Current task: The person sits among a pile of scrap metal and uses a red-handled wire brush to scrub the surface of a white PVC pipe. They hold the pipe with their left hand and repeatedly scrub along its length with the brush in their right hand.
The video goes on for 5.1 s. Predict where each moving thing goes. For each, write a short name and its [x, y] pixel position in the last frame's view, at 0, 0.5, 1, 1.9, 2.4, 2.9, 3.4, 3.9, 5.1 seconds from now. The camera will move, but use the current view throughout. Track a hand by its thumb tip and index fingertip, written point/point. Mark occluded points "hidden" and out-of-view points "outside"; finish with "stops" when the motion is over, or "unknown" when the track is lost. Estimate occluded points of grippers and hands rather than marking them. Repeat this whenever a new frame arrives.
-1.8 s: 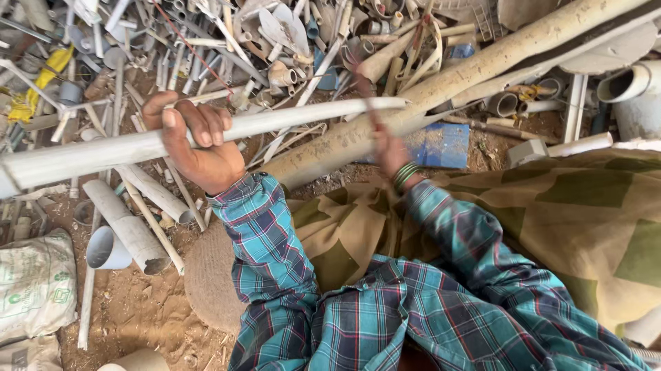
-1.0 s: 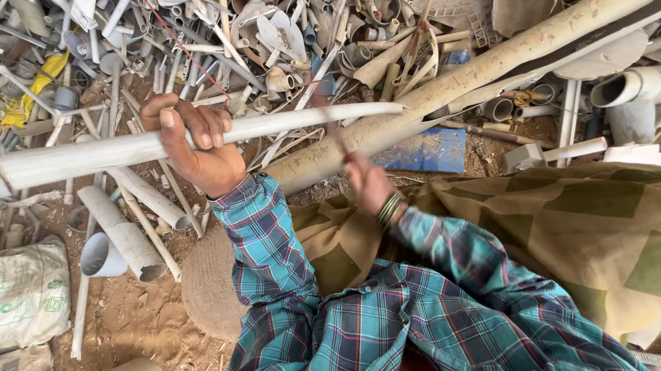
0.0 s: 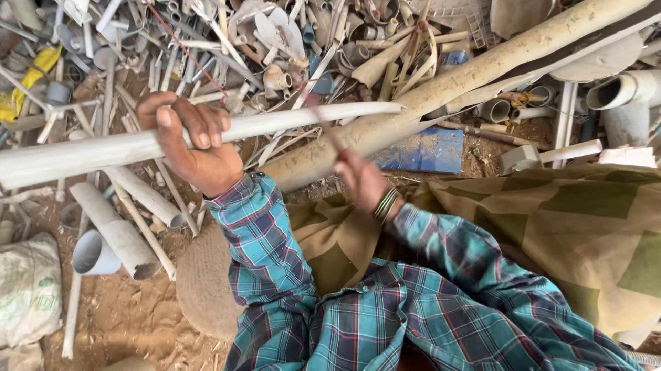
white PVC pipe: [201, 135] [199, 136] [200, 135] [190, 139] [192, 140] [190, 143] [189, 142] [193, 137] [193, 148]
red-handled wire brush: [321, 118] [330, 120] [342, 121] [401, 110] [402, 125] [390, 115] [399, 117] [406, 114] [354, 97]
left hand: [166, 118]/[170, 105] [163, 120]/[168, 107] [163, 120]/[167, 107] [159, 114]/[167, 101] [155, 115]/[163, 106] [154, 116]/[165, 112] [149, 118]/[158, 111] [157, 115]/[166, 107] [178, 154]/[185, 125]
right hand: [345, 165]/[348, 156] [350, 164]/[348, 154] [359, 164]/[358, 153] [384, 148]/[387, 141] [389, 147]/[393, 143] [378, 157]/[380, 155] [382, 153]/[385, 158] [390, 144]/[394, 140] [366, 149]/[366, 140]

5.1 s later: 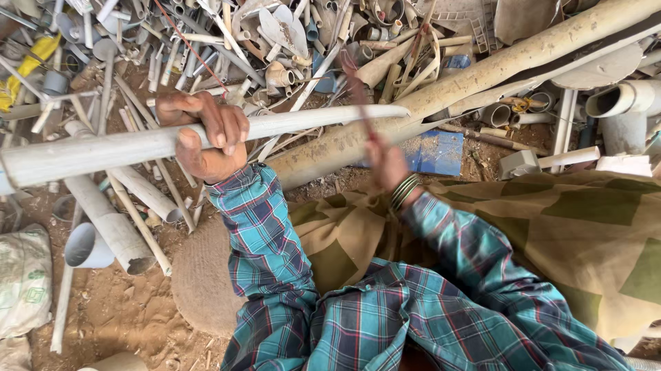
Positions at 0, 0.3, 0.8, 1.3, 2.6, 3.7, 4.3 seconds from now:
red-handled wire brush: [359, 96] [381, 100] [363, 107] [352, 114] [381, 118] [364, 117] [351, 96]
left hand: [189, 140]/[198, 112] [177, 121]/[185, 104] [171, 98]/[184, 89] [152, 104]/[161, 96] [162, 97]/[170, 89] [165, 96]/[175, 88] [204, 146]/[215, 124]
right hand: [370, 148]/[370, 139] [387, 140]/[388, 132] [371, 150]/[372, 140] [363, 154]/[366, 146] [376, 150]/[378, 140] [366, 153]/[369, 145] [366, 148]/[368, 142]

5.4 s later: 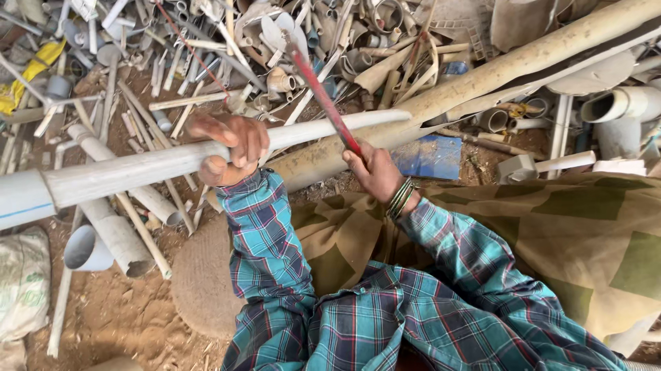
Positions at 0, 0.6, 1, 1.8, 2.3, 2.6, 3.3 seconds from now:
white PVC pipe: [222, 150] [216, 150] [210, 142] [211, 143] [207, 131] [207, 132] [209, 127]
red-handled wire brush: [323, 100] [318, 102] [356, 99] [346, 97] [341, 124] [341, 125] [345, 119]
left hand: [214, 164]/[228, 141] [199, 156]/[212, 136] [189, 155]/[202, 130] [187, 149]/[199, 133] [173, 108]/[179, 98] [160, 109]/[163, 101] [171, 102]/[167, 70]
right hand: [353, 153]/[353, 146] [354, 154]/[351, 151] [374, 150]/[374, 141] [370, 147]/[368, 141] [350, 162]/[351, 156] [354, 165]/[354, 157] [357, 161]/[359, 154]

